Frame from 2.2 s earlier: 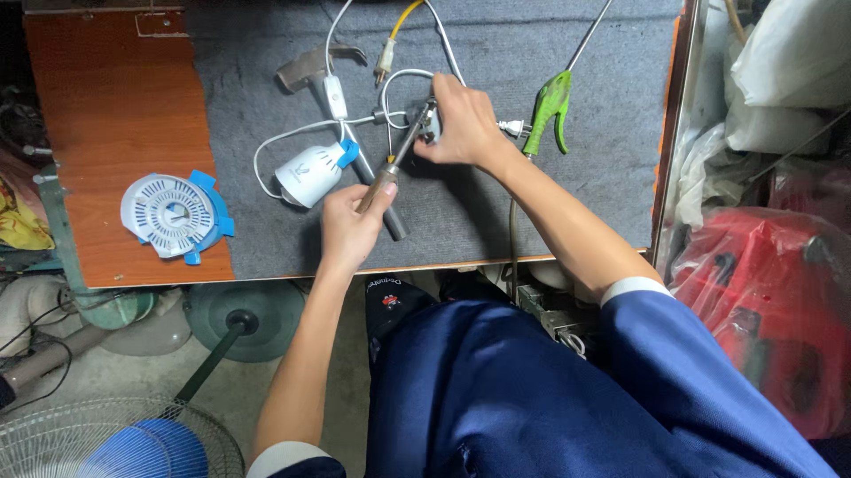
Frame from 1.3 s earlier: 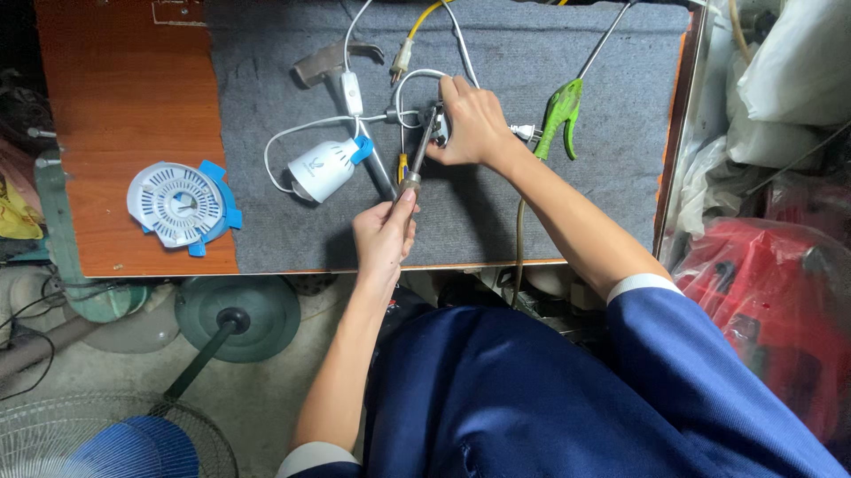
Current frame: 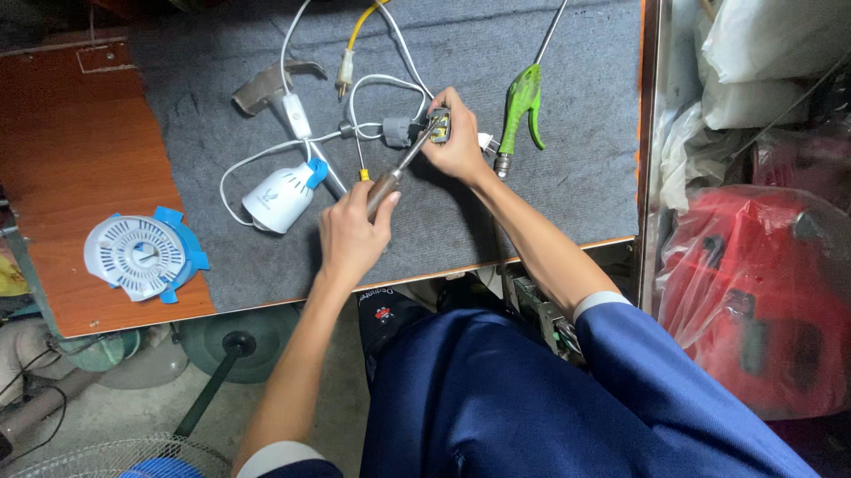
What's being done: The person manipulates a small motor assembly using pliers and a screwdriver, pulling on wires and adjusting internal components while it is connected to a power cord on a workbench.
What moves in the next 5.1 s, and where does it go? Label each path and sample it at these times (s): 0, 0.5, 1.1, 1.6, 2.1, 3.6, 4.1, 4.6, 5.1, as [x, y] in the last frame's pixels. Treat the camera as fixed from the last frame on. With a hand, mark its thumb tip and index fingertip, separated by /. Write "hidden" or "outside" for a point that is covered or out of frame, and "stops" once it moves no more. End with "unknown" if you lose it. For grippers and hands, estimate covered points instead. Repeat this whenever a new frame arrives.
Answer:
small motor assembly with white cord: [431, 127] [429, 129] [425, 130] [427, 128] [426, 125] [446, 151] [441, 148] [449, 151] [454, 149]
large brown-handled screwdriver: [398, 171] [400, 176] [379, 165] [384, 166] [382, 167] [370, 211] [382, 202] stops
left hand: [395, 194]/[377, 187] [400, 197]/[387, 191] [379, 179]/[357, 157] [385, 186]/[367, 166] [389, 183]/[377, 181] [391, 176]/[373, 172] [422, 177]/[419, 150] [449, 146]/[436, 143] [448, 134]/[435, 144]
right hand: [420, 133]/[436, 112] [420, 136]/[435, 114] [404, 157]/[431, 109] [409, 150]/[433, 107] [411, 150]/[433, 105] [462, 120]/[457, 147] [463, 147]/[458, 153] [451, 174]/[461, 152] [446, 176]/[465, 148]

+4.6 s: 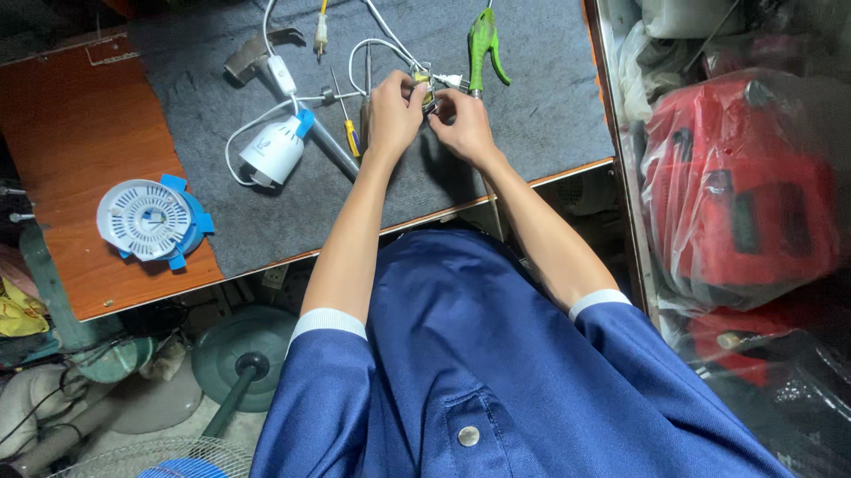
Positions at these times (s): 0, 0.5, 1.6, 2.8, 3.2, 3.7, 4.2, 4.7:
small motor assembly with white cord: [424, 94] [429, 91] [448, 66] [457, 77] [519, 55] [452, 70] [382, 102] [365, 124]
large brown-handled screwdriver: [367, 101] [367, 101] [367, 101] [335, 102] [342, 126] [306, 119] [315, 107] [261, 145]
small yellow-handled screwdriver: [348, 123] [348, 123] [348, 123] [348, 123] [356, 141] [343, 120] [357, 92] [328, 131]
left hand: [423, 86]/[412, 87] [421, 75]/[411, 91] [380, 135]/[361, 130] [361, 117]/[337, 120] [363, 143]/[355, 154] [346, 123]/[349, 126] [361, 103]/[360, 110] [344, 125]/[345, 136]
right hand: [430, 118]/[436, 98] [425, 118]/[439, 89] [459, 62]/[469, 51] [457, 79]/[459, 70] [525, 54]/[521, 56] [457, 76]/[455, 50] [384, 108]/[383, 83] [371, 129]/[375, 102]

